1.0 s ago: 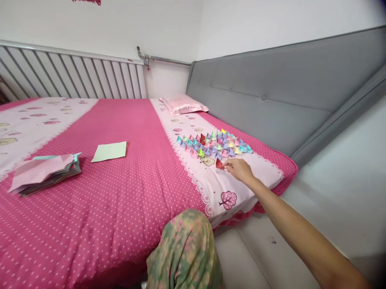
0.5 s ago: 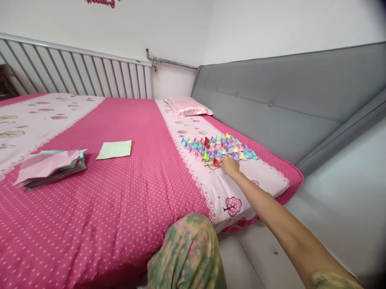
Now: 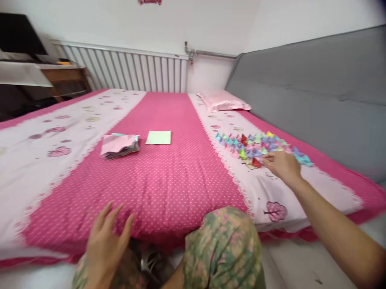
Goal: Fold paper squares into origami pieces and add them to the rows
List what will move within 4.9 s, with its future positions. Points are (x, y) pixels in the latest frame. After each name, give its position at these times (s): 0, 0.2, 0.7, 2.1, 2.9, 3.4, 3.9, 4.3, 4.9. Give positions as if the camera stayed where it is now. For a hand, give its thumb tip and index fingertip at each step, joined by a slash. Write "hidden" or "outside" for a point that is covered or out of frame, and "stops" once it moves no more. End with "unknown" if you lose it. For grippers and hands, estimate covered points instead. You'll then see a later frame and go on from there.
pale green paper square: (159, 137) (159, 137) (159, 137) (157, 141) (156, 139) (153, 156) (163, 180) (162, 173) (164, 180)
right hand: (262, 159)/(261, 159) (229, 158)/(230, 158) (168, 156)/(169, 152) (159, 149)/(161, 145) (161, 143)/(161, 143) (163, 158)/(163, 158) (160, 172)/(162, 163) (157, 178)/(160, 168) (169, 176)/(175, 166)

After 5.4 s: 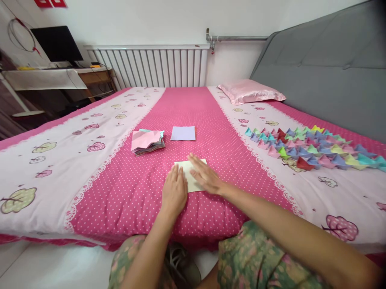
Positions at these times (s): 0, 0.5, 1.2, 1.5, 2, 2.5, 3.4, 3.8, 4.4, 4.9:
pale green paper square: (191, 176) (192, 168) (193, 175) (193, 176) (189, 174) (184, 180) (191, 184) (192, 182) (189, 168) (189, 168)
left hand: (183, 179)/(181, 168) (191, 184)/(186, 172) (171, 171)/(168, 165) unknown
right hand: (192, 170)/(189, 156) (184, 175)/(182, 163) (208, 163)/(212, 153) (204, 171)/(210, 159) (202, 169)/(197, 158) (203, 167)/(194, 166) (204, 184)/(196, 179) (205, 180)/(200, 177) (201, 167)/(203, 170) (202, 169)/(207, 156)

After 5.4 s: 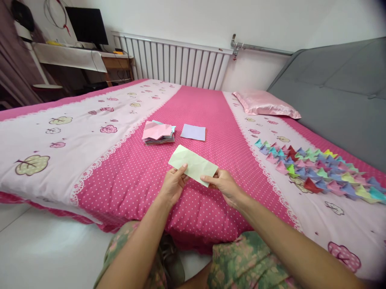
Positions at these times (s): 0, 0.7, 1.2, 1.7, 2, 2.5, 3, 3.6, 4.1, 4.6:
pale green paper square: (193, 165) (199, 180) (202, 180) (203, 178) (203, 168) (202, 169) (210, 182) (211, 185) (211, 184) (209, 182)
left hand: (186, 164)/(188, 161) (195, 176)/(199, 173) (198, 181)/(203, 173) (197, 177)/(203, 172) (193, 169)/(203, 167) (202, 177)/(206, 172) (209, 189)/(213, 190) (208, 184)/(203, 193) (208, 186)/(205, 192) (214, 193)/(213, 201)
right hand: (200, 177)/(200, 170) (210, 181)/(199, 175) (207, 181)/(201, 179) (206, 184)/(200, 180) (205, 176)/(199, 173) (205, 174)/(210, 168) (208, 171)/(208, 174) (208, 170)/(207, 172) (211, 166)/(209, 171) (210, 167)/(207, 170)

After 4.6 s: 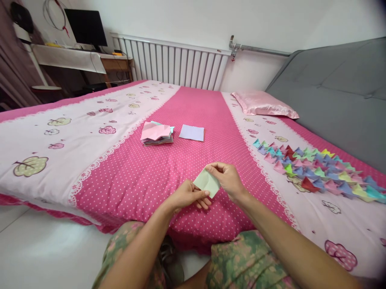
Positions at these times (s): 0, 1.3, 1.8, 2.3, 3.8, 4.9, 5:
pale green paper square: (207, 182) (207, 182) (192, 169) (191, 168) (190, 163) (201, 166) (202, 166)
left hand: (212, 193)/(211, 201) (199, 179)/(211, 182) (188, 167)/(193, 163) (190, 170)/(190, 159) (196, 172)/(196, 171) (186, 165)/(194, 159) (187, 166)/(195, 159)
right hand: (208, 167)/(205, 171) (210, 165)/(201, 165) (203, 178)/(198, 179) (207, 176)/(201, 174) (207, 170)/(207, 166) (208, 176)/(201, 163) (207, 175)/(201, 167)

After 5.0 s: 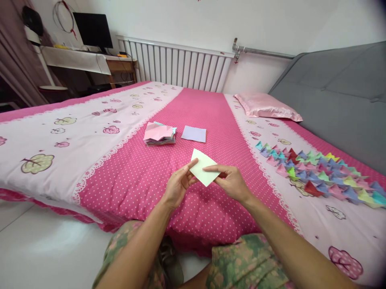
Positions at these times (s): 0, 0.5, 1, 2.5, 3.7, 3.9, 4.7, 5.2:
pale green paper square: (204, 167) (200, 163) (202, 165) (205, 177) (210, 182) (211, 181) (201, 176) (204, 188)
left hand: (189, 166)/(197, 160) (197, 174)/(199, 168) (200, 176)/(196, 163) (198, 172)/(200, 176) (204, 175)/(209, 169) (211, 182)/(208, 170) (197, 178)/(202, 165) (203, 186)/(207, 177)
right hand: (209, 176)/(203, 168) (209, 172)/(208, 177) (207, 173)/(215, 170) (211, 168)/(209, 161) (208, 173)/(210, 169) (210, 172)/(211, 166) (212, 171)/(205, 173) (208, 191)/(206, 188)

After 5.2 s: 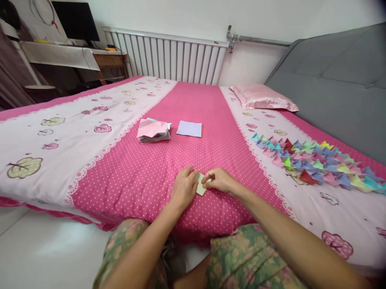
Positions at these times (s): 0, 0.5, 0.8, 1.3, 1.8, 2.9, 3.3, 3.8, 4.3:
pale green paper square: (200, 184) (201, 184) (199, 183) (199, 183) (199, 183) (198, 182) (199, 178) (200, 173) (194, 174)
left hand: (198, 182)/(203, 173) (202, 193)/(199, 176) (196, 195)/(199, 181) (192, 187)/(193, 188) (191, 184)/(193, 187) (186, 182)/(189, 179) (191, 177)/(193, 165) (194, 173)/(195, 173) (190, 174)/(193, 168)
right hand: (204, 186)/(203, 184) (209, 187)/(202, 180) (210, 189)/(204, 181) (209, 189)/(204, 182) (210, 187)/(204, 182) (205, 181)/(208, 180) (202, 174)/(203, 174) (197, 176)/(197, 165) (202, 171)/(198, 171)

